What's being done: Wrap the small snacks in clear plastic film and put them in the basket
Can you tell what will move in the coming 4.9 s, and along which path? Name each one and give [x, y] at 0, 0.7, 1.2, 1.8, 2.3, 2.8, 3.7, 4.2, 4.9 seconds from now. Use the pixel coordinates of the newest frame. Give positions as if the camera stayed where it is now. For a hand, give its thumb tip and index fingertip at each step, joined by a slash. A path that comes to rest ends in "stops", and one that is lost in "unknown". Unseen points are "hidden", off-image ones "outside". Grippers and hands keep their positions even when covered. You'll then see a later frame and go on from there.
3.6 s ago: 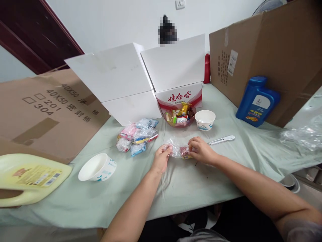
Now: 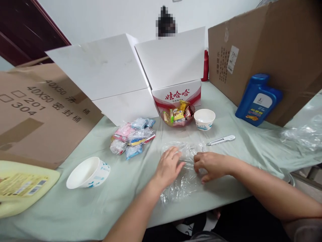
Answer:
clear plastic film: [185, 169] [184, 167] [186, 154] [185, 157] [189, 168] [184, 158] [187, 157] [182, 151] [183, 151]
left hand: [182, 162]/[181, 154] [183, 173]/[173, 151] [183, 171]/[181, 153] [175, 163]/[174, 157] [171, 177]/[170, 175] [166, 158]/[165, 157] [183, 165]/[184, 154] [178, 164]/[178, 152] [178, 163]/[177, 151]
right hand: [204, 182]/[198, 174] [192, 169]/[191, 143] [208, 141]/[208, 139] [208, 170]/[205, 168] [212, 172]/[204, 166] [202, 146]/[199, 143] [198, 143]/[199, 144] [208, 136]/[212, 141] [211, 147]/[210, 146]

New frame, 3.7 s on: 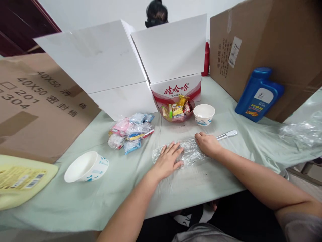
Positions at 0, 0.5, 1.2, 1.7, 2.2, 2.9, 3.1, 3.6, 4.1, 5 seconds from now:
clear plastic film: [185, 153] [181, 147] [181, 146] [181, 152] [180, 144] [179, 146] [180, 146] [184, 146] [183, 149] [183, 149]
left hand: [181, 160]/[182, 149] [176, 159]/[176, 147] [176, 158]/[176, 146] [179, 161]/[178, 146] [165, 163]/[160, 154] [156, 159]/[156, 156] [159, 152]/[162, 150] [162, 159]/[167, 161] [154, 161]/[158, 162] [158, 150]/[157, 151]
right hand: [197, 139]/[197, 139] [207, 132]/[210, 136] [209, 143]/[208, 141] [187, 161]/[184, 144] unknown

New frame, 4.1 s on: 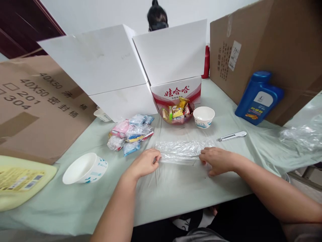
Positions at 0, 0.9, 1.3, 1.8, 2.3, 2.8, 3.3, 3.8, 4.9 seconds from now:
clear plastic film: [182, 151] [183, 152] [181, 153] [181, 148] [201, 164] [200, 162] [197, 157] [192, 159] [187, 156]
left hand: [153, 163]/[157, 164] [158, 152]/[157, 153] [183, 166]/[179, 148] [178, 160]/[175, 147] [195, 188]/[205, 181] [193, 187]/[199, 167] [191, 178]/[197, 170] [184, 169]/[193, 163] [178, 166]/[185, 166]
right hand: [210, 174]/[204, 166] [207, 145]/[208, 144] [193, 170]/[187, 148] [205, 148]/[202, 148] [200, 150]/[198, 152] [191, 146]/[190, 145] [193, 141]/[194, 141] [192, 141]/[194, 141] [192, 163]/[192, 165]

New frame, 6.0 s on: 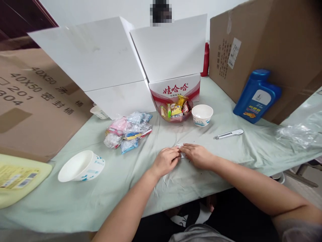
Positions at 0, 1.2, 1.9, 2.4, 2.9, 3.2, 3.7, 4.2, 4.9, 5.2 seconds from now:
blue and yellow snack packets: [131, 135] hidden [161, 144] [177, 152] [185, 155] [179, 153] stops
clear plastic film: [133, 131] [135, 131] [163, 142] [178, 151] [186, 155] [175, 154] [171, 161] [182, 163] [184, 175] [179, 171]
white utility knife: [229, 134] [229, 134] [225, 135] [195, 148] [218, 138] stops
left hand: [179, 158]/[183, 158] [151, 141]/[153, 130] [162, 146]/[163, 142] [177, 157]/[175, 142] [177, 159]/[181, 158] [167, 151]/[166, 149] [149, 149]/[154, 149] [181, 178]/[183, 181] [170, 157]/[167, 145] [155, 146]/[156, 147]
right hand: [185, 155]/[179, 151] [209, 124]/[210, 122] [230, 137]/[224, 133] [198, 147]/[189, 145] [203, 143]/[200, 135] [189, 153]/[184, 151] [213, 139]/[209, 134] [194, 164]/[195, 162] [194, 155]/[190, 140] [193, 155]/[193, 134]

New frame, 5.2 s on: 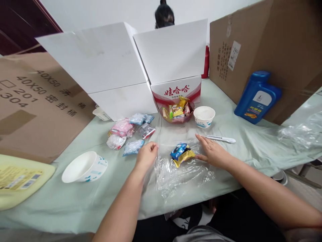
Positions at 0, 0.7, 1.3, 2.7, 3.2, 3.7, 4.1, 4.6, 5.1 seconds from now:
blue and yellow snack packets: [182, 154] [182, 150] [165, 108] [168, 108] stops
clear plastic film: [182, 171] [181, 167] [177, 161] [180, 154] [186, 154] [184, 151] stops
left hand: [157, 146]/[158, 148] [179, 157]/[182, 149] [160, 99]/[160, 101] [169, 187]/[171, 188] [164, 146]/[163, 153] [164, 150]/[159, 141] [161, 147]/[158, 139] [177, 159]/[178, 146] [177, 168]/[177, 149]
right hand: [195, 155]/[195, 135] [190, 168]/[188, 144] [189, 167]/[189, 146] [208, 157]/[205, 159] [210, 141]/[205, 140] [209, 141]/[204, 136] [203, 137]/[201, 132] [202, 137]/[200, 133] [193, 164]/[189, 143]

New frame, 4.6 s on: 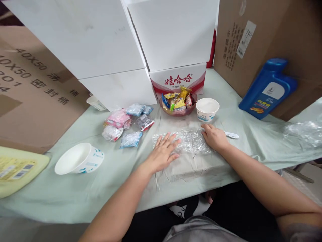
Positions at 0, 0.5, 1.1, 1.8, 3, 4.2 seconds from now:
clear plastic film: [185, 143] [182, 144] [183, 141] [182, 142] [175, 146] [179, 152]
left hand: [176, 153]/[178, 140] [176, 162]/[177, 142] [154, 156]/[158, 156] [158, 139]/[156, 136] [196, 174]/[193, 152] [172, 141]/[171, 135]
right hand: [203, 131]/[201, 127] [193, 159]/[189, 137] [212, 149]/[210, 151] [209, 138]/[206, 134] [203, 152]/[197, 146] [190, 162]/[183, 154]

